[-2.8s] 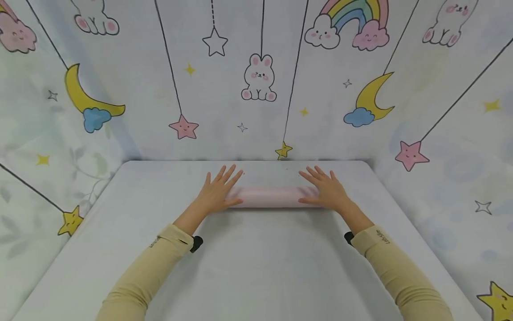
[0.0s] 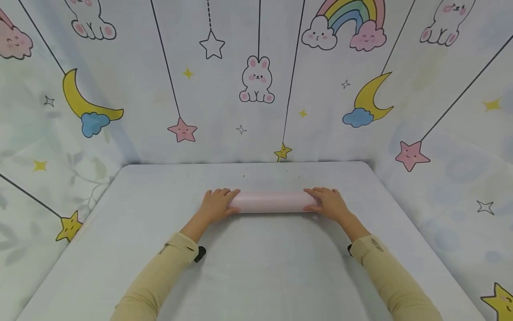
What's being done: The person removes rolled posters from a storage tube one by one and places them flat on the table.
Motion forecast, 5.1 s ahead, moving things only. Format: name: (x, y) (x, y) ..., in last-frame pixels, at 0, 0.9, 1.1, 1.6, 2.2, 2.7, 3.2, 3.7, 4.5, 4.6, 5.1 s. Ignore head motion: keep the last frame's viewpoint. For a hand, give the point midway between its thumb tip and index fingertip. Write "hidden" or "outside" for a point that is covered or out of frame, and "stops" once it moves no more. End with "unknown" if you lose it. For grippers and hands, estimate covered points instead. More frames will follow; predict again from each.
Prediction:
pink storage tube: (274, 202) (283, 215) (285, 218) stops
left hand: (240, 201) (248, 216) (250, 219) stops
right hand: (308, 201) (320, 214) (322, 217) (322, 217) (318, 217) (306, 218) (286, 219) (270, 219) stops

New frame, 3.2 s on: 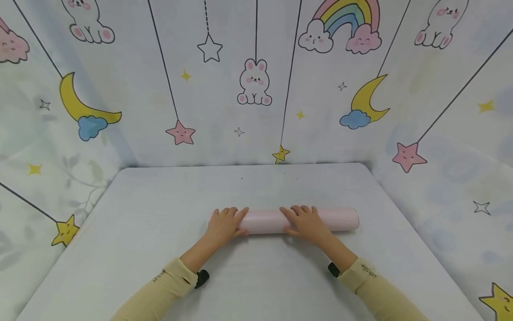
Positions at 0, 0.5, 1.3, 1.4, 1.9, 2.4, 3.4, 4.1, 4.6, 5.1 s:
pink storage tube: (283, 221) (283, 220) (284, 221) (284, 221) (283, 222) (283, 222) (284, 223) (283, 222) (288, 222) (298, 222)
left hand: (249, 223) (249, 223) (249, 223) (249, 224) (249, 223) (242, 221) (209, 225) stops
right hand: (284, 220) (268, 221) (267, 222) (266, 222) (266, 223) (266, 223) (266, 224) (266, 224) (270, 223) (280, 223)

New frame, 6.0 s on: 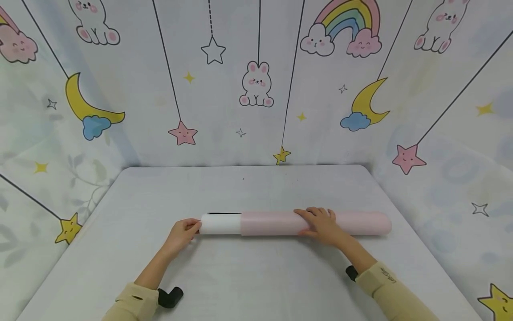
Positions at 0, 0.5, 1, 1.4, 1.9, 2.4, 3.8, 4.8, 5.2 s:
pink storage tube: (316, 223) (325, 224) (332, 224) (333, 224) (333, 224) (333, 224) (338, 225) (364, 229) (363, 224)
white-backed printed poster: (221, 224) (225, 223) (228, 224) (228, 224) (233, 224) (237, 223) stops
left hand: (201, 224) (199, 224) (199, 225) (199, 224) (224, 211) (251, 219) (251, 231) stops
right hand: (298, 224) (308, 224) (315, 224) (315, 225) (315, 225) (315, 225) (321, 227) (353, 229) (353, 219)

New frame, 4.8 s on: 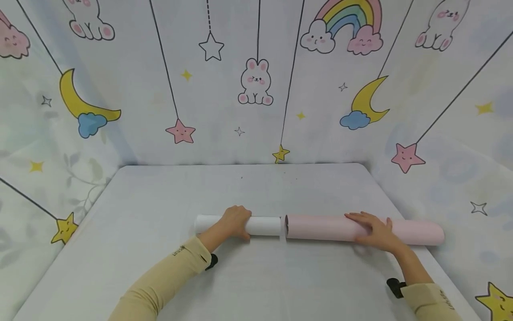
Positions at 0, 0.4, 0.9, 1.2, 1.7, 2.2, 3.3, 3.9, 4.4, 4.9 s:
pink storage tube: (364, 229) (362, 224) (359, 212) (360, 207) (363, 198) (365, 195) stops
right hand: (352, 228) (352, 219) (353, 207) (354, 199) (355, 193) (360, 186) (335, 177) (291, 203) (268, 224) (260, 228)

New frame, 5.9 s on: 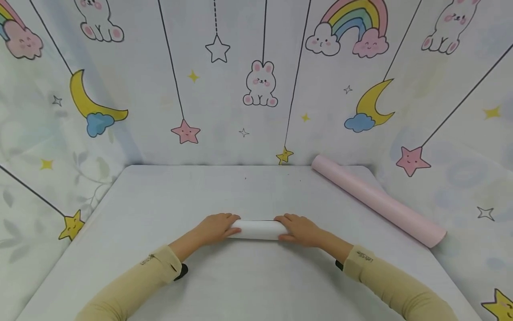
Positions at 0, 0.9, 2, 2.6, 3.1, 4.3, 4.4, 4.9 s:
white-backed printed poster: (255, 230) (257, 231) (261, 238) (261, 238) (260, 238) (255, 239) stops
left hand: (242, 227) (238, 231) (259, 259) (258, 236) (254, 236) (245, 242) stops
right hand: (277, 231) (277, 223) (261, 212) (264, 214) (260, 215) (243, 231) (244, 232) (251, 232)

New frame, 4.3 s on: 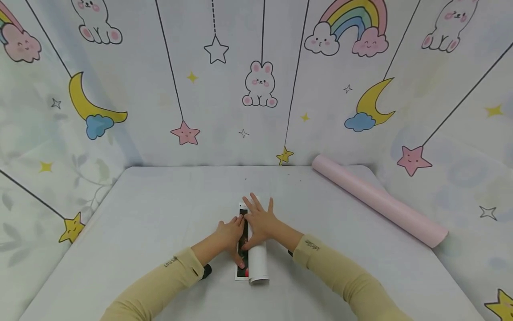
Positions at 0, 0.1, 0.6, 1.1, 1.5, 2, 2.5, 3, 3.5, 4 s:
white-backed printed poster: (255, 240) (255, 240) (255, 239) (259, 239) (264, 239) (274, 239) stops
left hand: (245, 243) (245, 243) (242, 244) (240, 243) (233, 242) unknown
right hand: (244, 232) (244, 233) (251, 233) (266, 232) (283, 231) (313, 232) (319, 235) stops

